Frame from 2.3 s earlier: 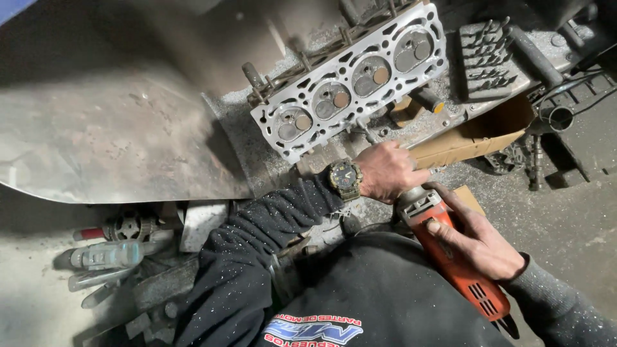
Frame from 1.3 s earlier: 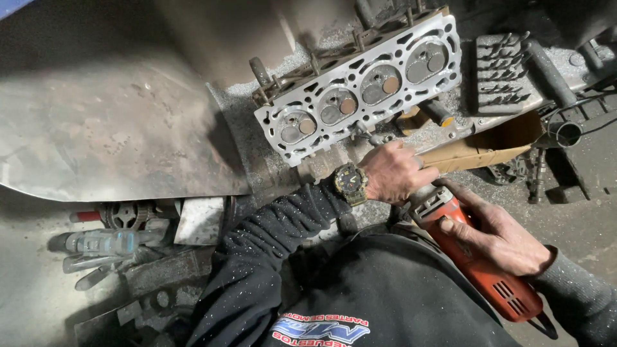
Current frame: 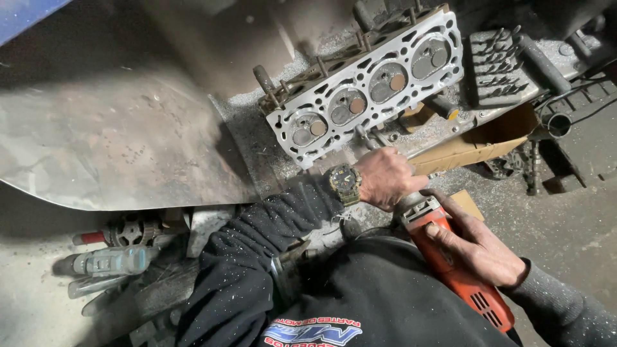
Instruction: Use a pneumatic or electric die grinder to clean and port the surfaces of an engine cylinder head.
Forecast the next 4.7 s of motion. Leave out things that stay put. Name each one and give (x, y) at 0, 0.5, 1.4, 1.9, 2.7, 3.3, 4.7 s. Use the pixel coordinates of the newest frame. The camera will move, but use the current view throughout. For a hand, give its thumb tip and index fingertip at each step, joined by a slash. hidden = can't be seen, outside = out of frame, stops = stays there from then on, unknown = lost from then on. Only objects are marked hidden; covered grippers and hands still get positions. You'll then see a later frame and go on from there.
orange electric die grinder: (430, 227) (432, 225) (432, 224) (435, 224) (445, 219) (434, 225) (424, 238)
left hand: (423, 183)/(407, 183) (425, 181)/(410, 179) (426, 174)/(406, 178) (427, 178)/(407, 180) (427, 168)/(410, 176) (418, 172)/(403, 183) (399, 195)/(401, 192)
right hand: (434, 234)/(428, 193) (435, 232)/(426, 194) (437, 234)/(429, 193) (438, 232)/(429, 187) (453, 231)/(435, 186) (440, 235)/(426, 195) (427, 245)/(419, 207)

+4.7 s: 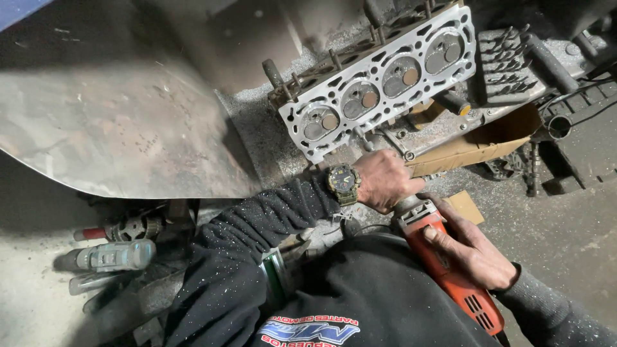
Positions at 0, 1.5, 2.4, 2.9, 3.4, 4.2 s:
orange electric die grinder: (426, 229) (429, 226) (416, 226) stops
left hand: (401, 188)/(404, 185) (414, 181)/(401, 184) (404, 177)/(387, 185) stops
right hand: (430, 236)/(422, 200) (434, 235)/(424, 196) (422, 237)/(410, 195) stops

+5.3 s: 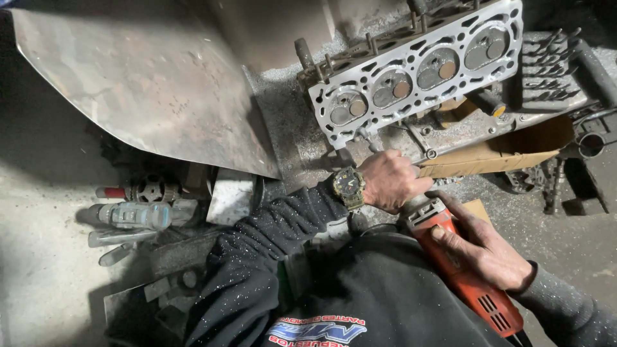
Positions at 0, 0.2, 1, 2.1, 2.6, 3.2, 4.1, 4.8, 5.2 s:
orange electric die grinder: (435, 227) (434, 228) (438, 226) (261, 287) (250, 277) (252, 258) (259, 264) (268, 275) (269, 268)
left hand: (430, 179)/(409, 185) (429, 175)/(410, 184) (436, 172)/(429, 173) (235, 286)/(249, 283) (243, 285)/(248, 259) (266, 260)/(255, 228) (268, 261)/(254, 237) (262, 273)/(260, 262) (266, 263)/(265, 257)
right hand: (440, 237)/(435, 196) (439, 237)/(433, 196) (445, 241)/(444, 190) (288, 259)/(255, 260) (258, 241)/(263, 234) (267, 222)/(272, 216) (275, 228)/(277, 222) (278, 244)/(282, 239) (275, 237)/(280, 231)

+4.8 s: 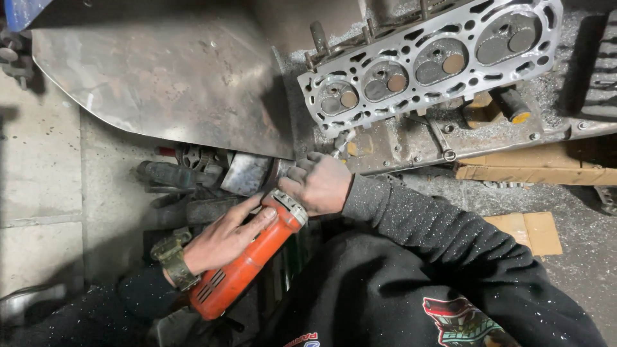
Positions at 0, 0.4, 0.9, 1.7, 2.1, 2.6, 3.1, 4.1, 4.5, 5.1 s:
orange electric die grinder: (276, 218) (276, 211) (277, 207) (279, 210) (272, 217) (276, 214) (281, 217) (285, 217) stops
left hand: (270, 213)/(275, 207) (272, 204)/(277, 202) (275, 202)/(280, 197) (272, 202)/(281, 204) (270, 207)/(267, 205) (268, 205)/(278, 209) (270, 209)/(279, 212) (276, 209)/(284, 213) (276, 210)/(285, 215) (280, 215)/(286, 217)
right hand: (287, 189)/(293, 186) (285, 182)/(293, 179) (287, 181)/(293, 177) (285, 184)/(290, 178) (280, 189)/(283, 185) (286, 189)/(289, 183) (284, 185)/(290, 184) (285, 187)/(294, 185) (286, 189)/(295, 186) (304, 198)/(297, 183)

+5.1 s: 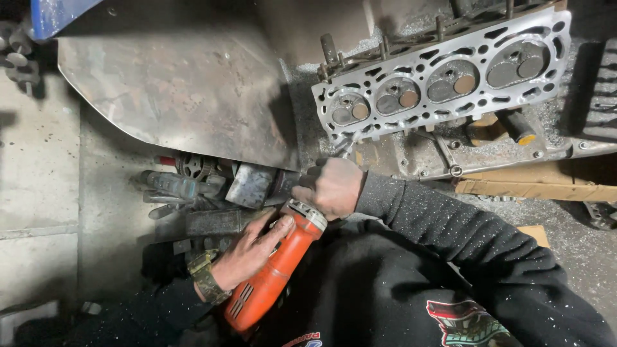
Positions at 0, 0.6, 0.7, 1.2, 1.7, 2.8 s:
orange electric die grinder: (297, 227) (298, 227) (298, 228) (303, 229) (301, 240) (320, 249)
left hand: (289, 222)/(294, 224) (288, 225)/(293, 230) (289, 226)/(291, 233) (293, 226)/(296, 235) (291, 239)/(297, 241) (315, 243)/(321, 250)
right hand: (312, 205)/(305, 191) (309, 202)/(303, 190) (314, 204)/(303, 191) (316, 205)/(307, 192) (306, 209)/(305, 201) (320, 216)/(304, 212)

